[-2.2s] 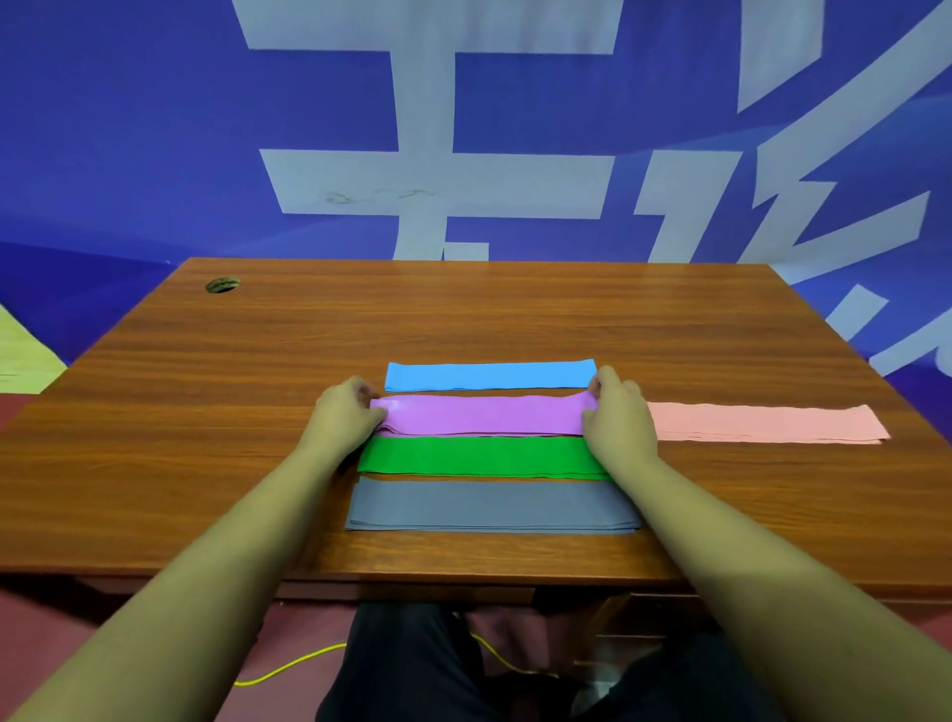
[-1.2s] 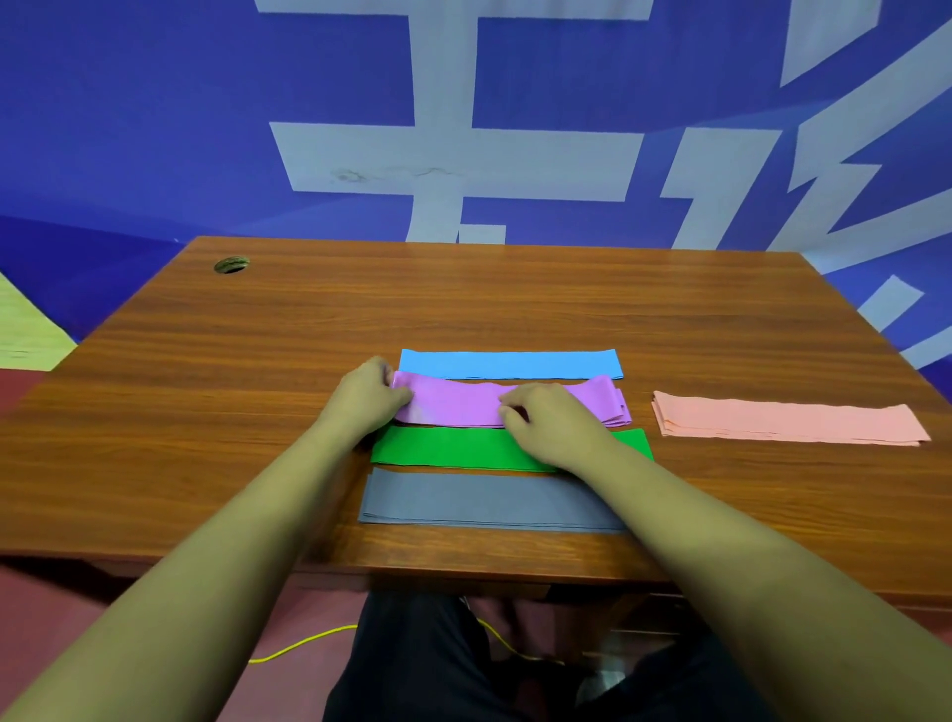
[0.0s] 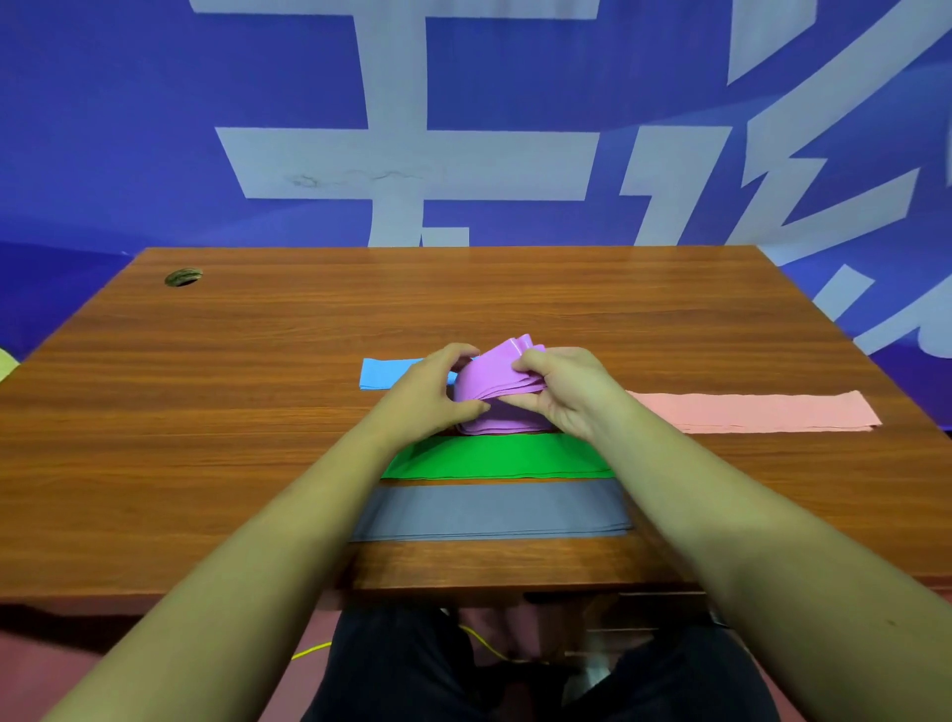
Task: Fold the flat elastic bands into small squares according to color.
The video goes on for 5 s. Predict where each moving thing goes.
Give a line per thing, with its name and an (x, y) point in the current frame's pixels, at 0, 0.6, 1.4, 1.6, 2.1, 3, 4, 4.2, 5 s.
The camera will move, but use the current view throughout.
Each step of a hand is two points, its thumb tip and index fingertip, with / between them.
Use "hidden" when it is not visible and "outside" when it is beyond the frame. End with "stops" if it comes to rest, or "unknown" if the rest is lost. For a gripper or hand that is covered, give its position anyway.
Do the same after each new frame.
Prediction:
purple elastic bands: (500, 384) (530, 398) stops
blue elastic bands: (396, 374) (396, 374) (396, 374) (396, 374) (466, 367) (450, 356) (528, 350) (532, 359) (531, 366)
left hand: (487, 409)/(482, 355) (497, 419)/(502, 366) (498, 422)/(505, 392) (499, 430)/(509, 403) (384, 370)/(388, 362) (426, 333)/(410, 321) (496, 373)/(504, 346) (502, 379)/(507, 355) (451, 367)/(457, 366)
right hand: (511, 373)/(511, 367) (556, 389)/(566, 380) (566, 402)/(580, 384) (568, 401)/(571, 396) (513, 363)/(509, 350) (483, 316)/(477, 342) (559, 341)/(567, 334) (569, 355)/(578, 348) (565, 354)/(558, 348)

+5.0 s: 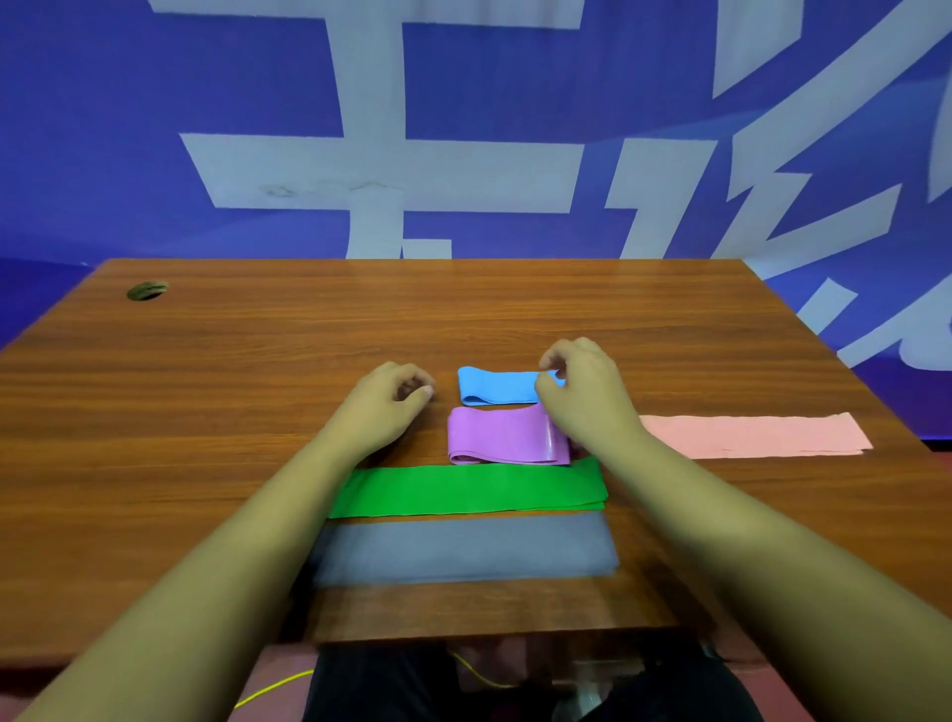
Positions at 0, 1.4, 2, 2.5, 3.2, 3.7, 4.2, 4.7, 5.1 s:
green elastic bands: (464, 488) (458, 472) (486, 465) (511, 480) (518, 480) (515, 484) (534, 479) stops
gray elastic bands: (464, 548) (464, 548) (464, 548) (464, 548) (464, 548) (464, 548) (456, 541) (460, 543) (499, 526)
left hand: (429, 390)/(437, 390) (454, 466)/(438, 448) (463, 501)/(454, 445) (459, 514)/(459, 467) (463, 496)/(474, 475) (438, 492)/(451, 484) (318, 536)/(275, 548) (338, 540)/(314, 536) (512, 569)/(482, 520)
right hand: (549, 377)/(542, 371) (478, 424)/(462, 458) (507, 470)/(504, 459) (559, 480)/(562, 476) (577, 485)/(582, 465) (567, 485)/(563, 457) (444, 601)/(440, 563) (446, 590)/(438, 560) (522, 485)/(486, 511)

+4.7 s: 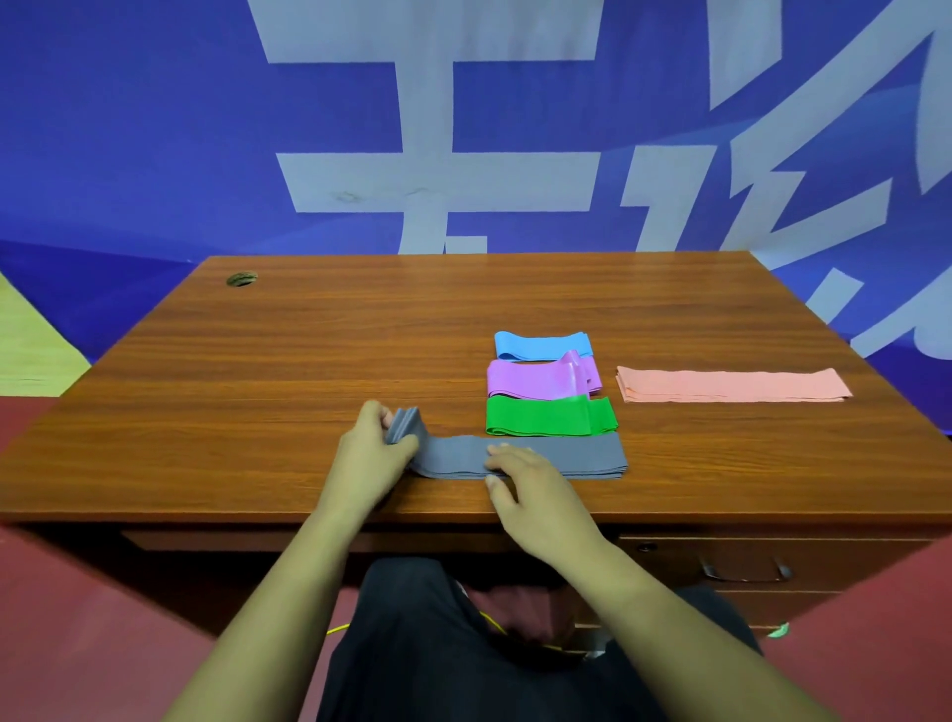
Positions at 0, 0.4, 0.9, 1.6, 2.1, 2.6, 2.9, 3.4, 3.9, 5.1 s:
gray elastic bands: (498, 454) (529, 438) (549, 440) (563, 455) (569, 455) (586, 468) stops
pink elastic bands: (732, 386) (732, 386) (732, 386) (732, 386) (732, 386) (732, 386) (728, 385) (735, 384) (738, 368) (745, 369)
left hand: (408, 439)/(391, 433) (539, 454)/(516, 423) (524, 460)/(523, 430) (536, 472)/(534, 452) (547, 444)/(545, 440) (621, 368)/(623, 366) (648, 371)/(623, 364) (632, 375)/(621, 362) (704, 346)/(702, 347) (726, 388)/(720, 357)
right hand: (489, 476)/(482, 461) (546, 395)/(519, 418) (574, 427)/(577, 419) (610, 445)/(616, 417) (617, 437)/(612, 432) (699, 395)/(693, 380) (701, 407)/(695, 394) (707, 404)/(697, 395) (739, 337)/(715, 352) (776, 358)/(770, 359)

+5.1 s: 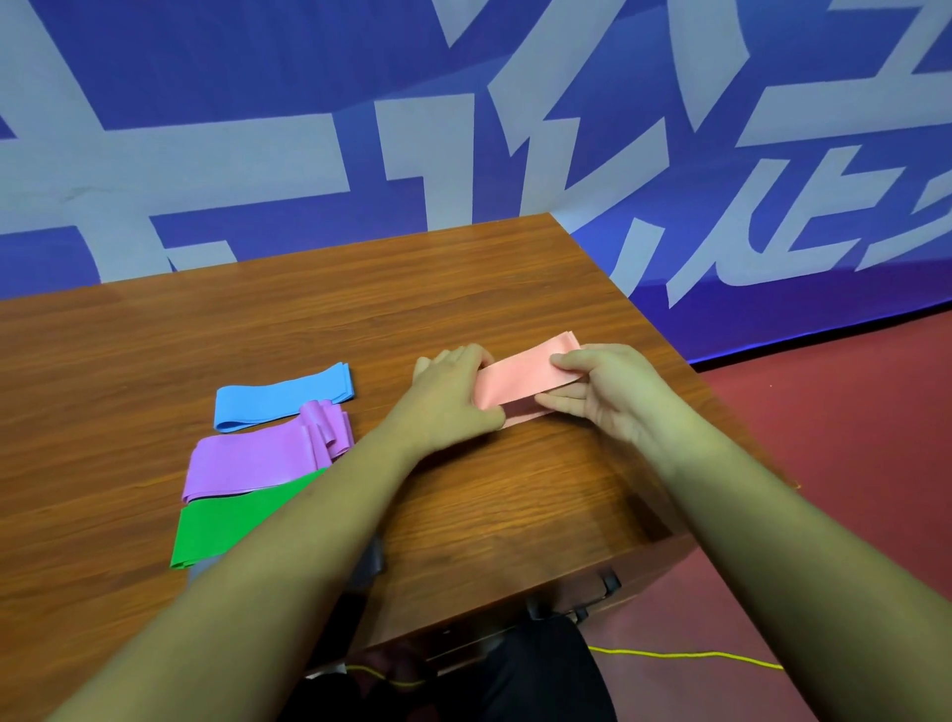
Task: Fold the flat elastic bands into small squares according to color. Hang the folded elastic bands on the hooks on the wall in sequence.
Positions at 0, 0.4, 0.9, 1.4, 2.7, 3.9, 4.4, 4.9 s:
blue elastic bands: (283, 399) (283, 399) (283, 399) (283, 399) (267, 403) outside outside outside
pink elastic bands: (528, 377) (522, 390) (528, 387) (529, 390) (520, 357) stops
left hand: (503, 412)/(495, 370) (493, 427)/(488, 382) (495, 421)/(486, 381) (502, 420)/(499, 386) (226, 421)/(235, 392) outside outside outside
right hand: (549, 364)/(550, 361) (552, 377)/(567, 381) (580, 362)/(572, 365) (576, 368)/(582, 357) (254, 405)/(256, 384) outside outside unknown

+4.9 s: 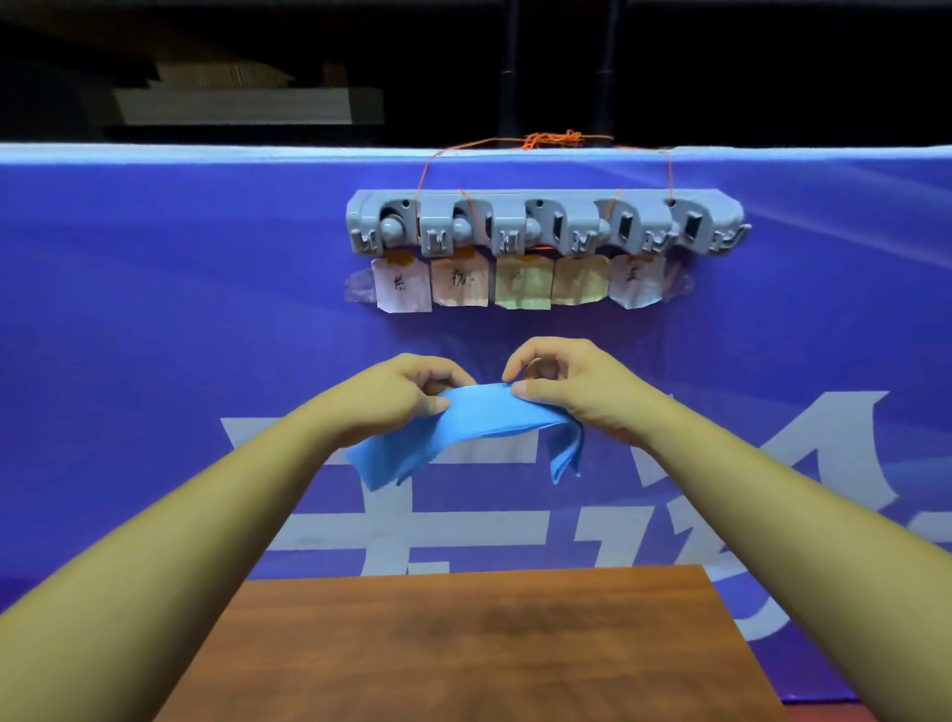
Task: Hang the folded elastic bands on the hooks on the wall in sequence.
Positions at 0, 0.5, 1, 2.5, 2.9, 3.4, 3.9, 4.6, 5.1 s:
blue elastic bands: (473, 420) (579, 365) (664, 252) (666, 301) (657, 305) stops
left hand: (447, 405)/(474, 402) (552, 379)/(566, 338) (653, 252)/(656, 237) (655, 294)/(651, 279) (636, 379)/(625, 348) (468, 636)/(467, 631) outside outside outside
right hand: (514, 388)/(508, 386) (592, 396)/(593, 356) (714, 257)/(698, 246) (692, 294)/(676, 267) (671, 355)/(667, 332) (563, 603)/(570, 585) outside outside outside

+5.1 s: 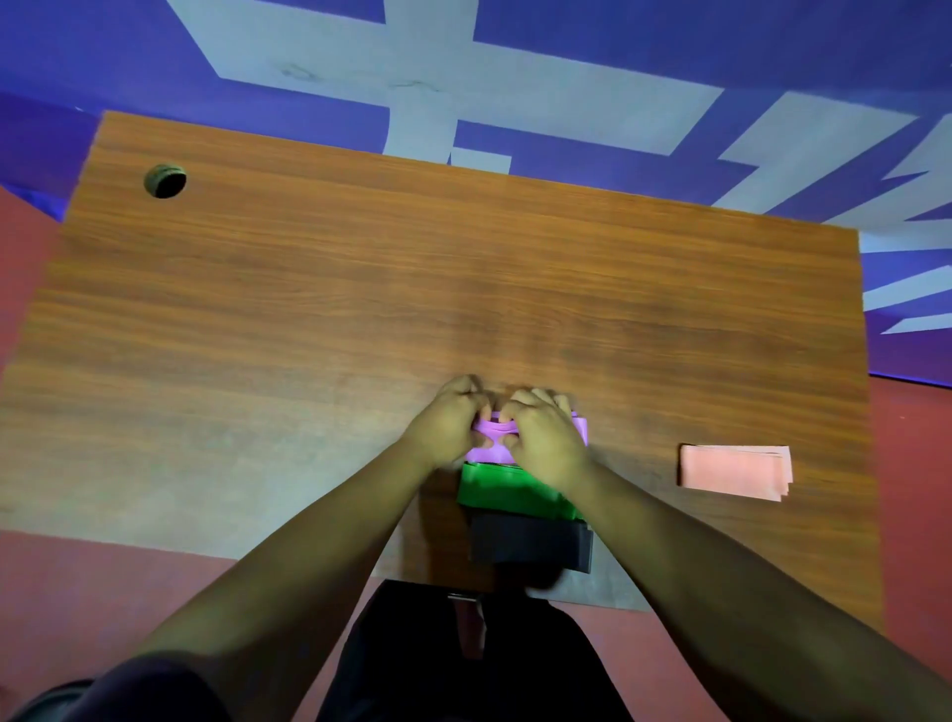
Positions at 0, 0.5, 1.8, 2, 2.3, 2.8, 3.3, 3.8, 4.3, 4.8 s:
purple elastic bands: (503, 439) (548, 368) hidden hidden hidden hidden hidden hidden hidden hidden
left hand: (482, 445)/(482, 421) (544, 382)/(542, 355) unknown
right hand: (508, 436)/(505, 422) (571, 378)/(570, 359) unknown

